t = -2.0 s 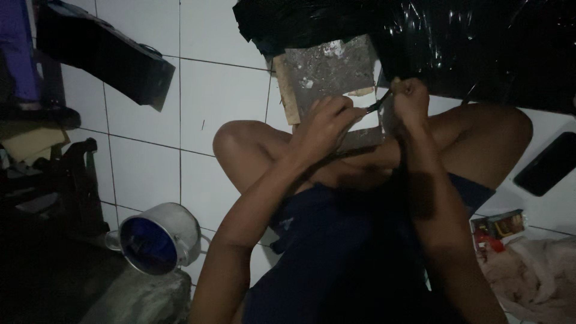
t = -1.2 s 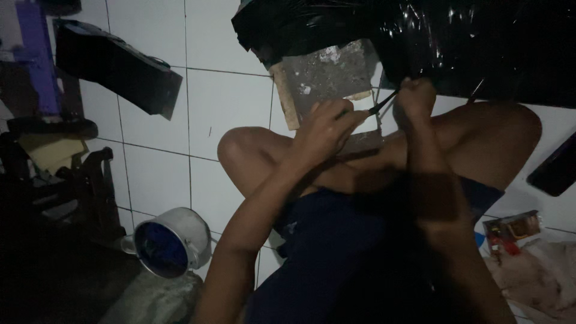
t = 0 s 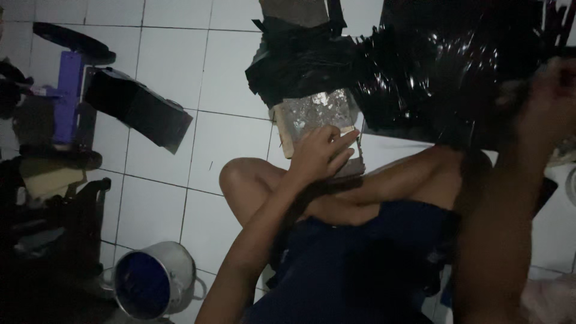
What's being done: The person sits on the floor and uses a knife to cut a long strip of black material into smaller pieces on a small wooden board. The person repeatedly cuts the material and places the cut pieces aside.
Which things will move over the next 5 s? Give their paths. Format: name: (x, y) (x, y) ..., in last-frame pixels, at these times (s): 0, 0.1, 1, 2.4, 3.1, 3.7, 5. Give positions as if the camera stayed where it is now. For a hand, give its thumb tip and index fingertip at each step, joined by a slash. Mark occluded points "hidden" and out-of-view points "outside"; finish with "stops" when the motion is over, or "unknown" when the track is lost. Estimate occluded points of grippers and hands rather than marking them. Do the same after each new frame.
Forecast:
small knife: hidden hidden (404, 166) (400, 168) (361, 150) hidden (364, 138)
black plastic strip: hidden hidden hidden (295, 23) (335, 152) (308, 163) (354, 149)
left hand: (349, 152)/(357, 135) (349, 150)/(355, 134) (311, 54)/(305, 30) (299, 47)/(306, 32) (322, 166)/(326, 154) (343, 160)/(344, 150) (342, 157)/(348, 150)
right hand: (537, 75)/(527, 76) (537, 61)/(530, 60) (407, 163)/(410, 153) (403, 167)/(403, 158) (354, 148)/(348, 137) (355, 153)/(351, 148) (370, 135)/(366, 140)

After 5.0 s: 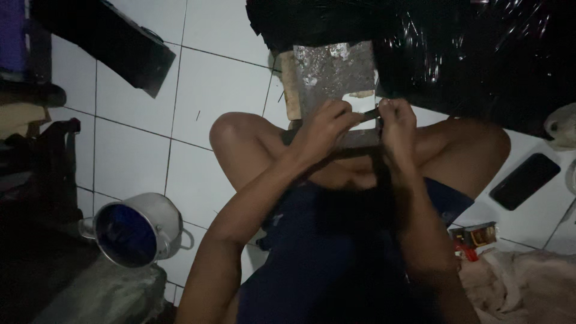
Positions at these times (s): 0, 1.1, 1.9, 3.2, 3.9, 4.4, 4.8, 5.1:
small knife: (377, 104) hidden hidden hidden hidden (366, 120) stops
black plastic strip: (365, 116) (370, 120) (402, 120) (291, 123) stops
left hand: (353, 126)/(360, 118) (353, 131)/(364, 121) (374, 136)/(383, 122) (347, 130)/(349, 117) (349, 132)/(352, 117) (343, 131)/(351, 124) (340, 132)/(354, 124) (338, 133)/(354, 124)
right hand: (384, 101)/(378, 106) (397, 103)/(393, 109) (537, 144)/(534, 149) (362, 126)/(360, 115) (363, 125)/(364, 116) (373, 127)/(363, 121) (374, 123)/(363, 118) (385, 126)/(367, 119)

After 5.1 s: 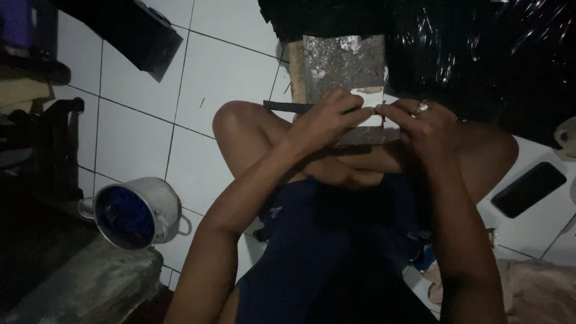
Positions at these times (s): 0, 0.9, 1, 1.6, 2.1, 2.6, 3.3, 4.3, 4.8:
small knife: (383, 107) (392, 89) (391, 89) (392, 88) (391, 89) (392, 91) hidden hidden hidden
black plastic strip: (304, 108) (375, 110) (375, 111) (379, 111) (380, 112) (382, 112) (386, 110) hidden hidden
left hand: (353, 120)/(370, 111) (363, 118)/(371, 111) (363, 118)/(371, 112) (365, 121)/(374, 113) (367, 121)/(374, 115) (369, 121)/(375, 115) (368, 122)/(378, 115) (368, 119)/(381, 108) (365, 109)/(373, 99)
right hand: (401, 115)/(384, 107) (394, 95)/(391, 106) (393, 94)/(391, 105) (395, 91)/(394, 102) (397, 90)/(395, 99) (401, 89)/(401, 97) (409, 94)/(404, 103) outside (446, 73)/(449, 74)

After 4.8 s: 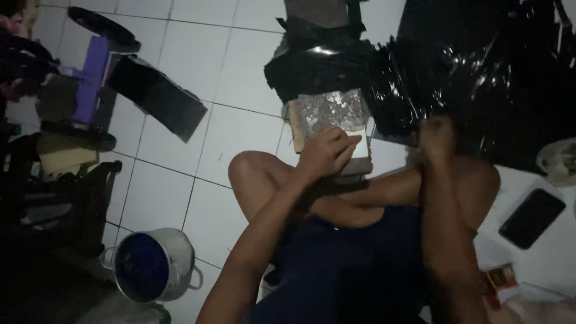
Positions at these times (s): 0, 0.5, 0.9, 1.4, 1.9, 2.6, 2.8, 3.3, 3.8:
small knife: hidden (404, 183) (404, 181) (369, 149) (363, 160) (368, 152) (369, 150) (372, 145) (377, 144)
black plastic strip: hidden hidden (326, 62) (333, 162) (319, 165) (321, 167) (325, 167) (334, 171) (364, 162)
left hand: (352, 146)/(358, 138) (326, 56)/(321, 34) (318, 76)/(327, 65) (318, 174)/(328, 160) (347, 167)/(346, 151) (338, 168)/(347, 160) (338, 167)/(348, 160) (363, 170)/(364, 162) (355, 169)/(358, 164)
right hand: (424, 118)/(427, 119) (396, 177)/(397, 173) (397, 172)/(398, 168) (373, 161)/(372, 148) (361, 162)/(357, 150) (369, 172)/(354, 160) (374, 172)/(359, 160) (374, 152)/(376, 156) (381, 150)/(379, 156)

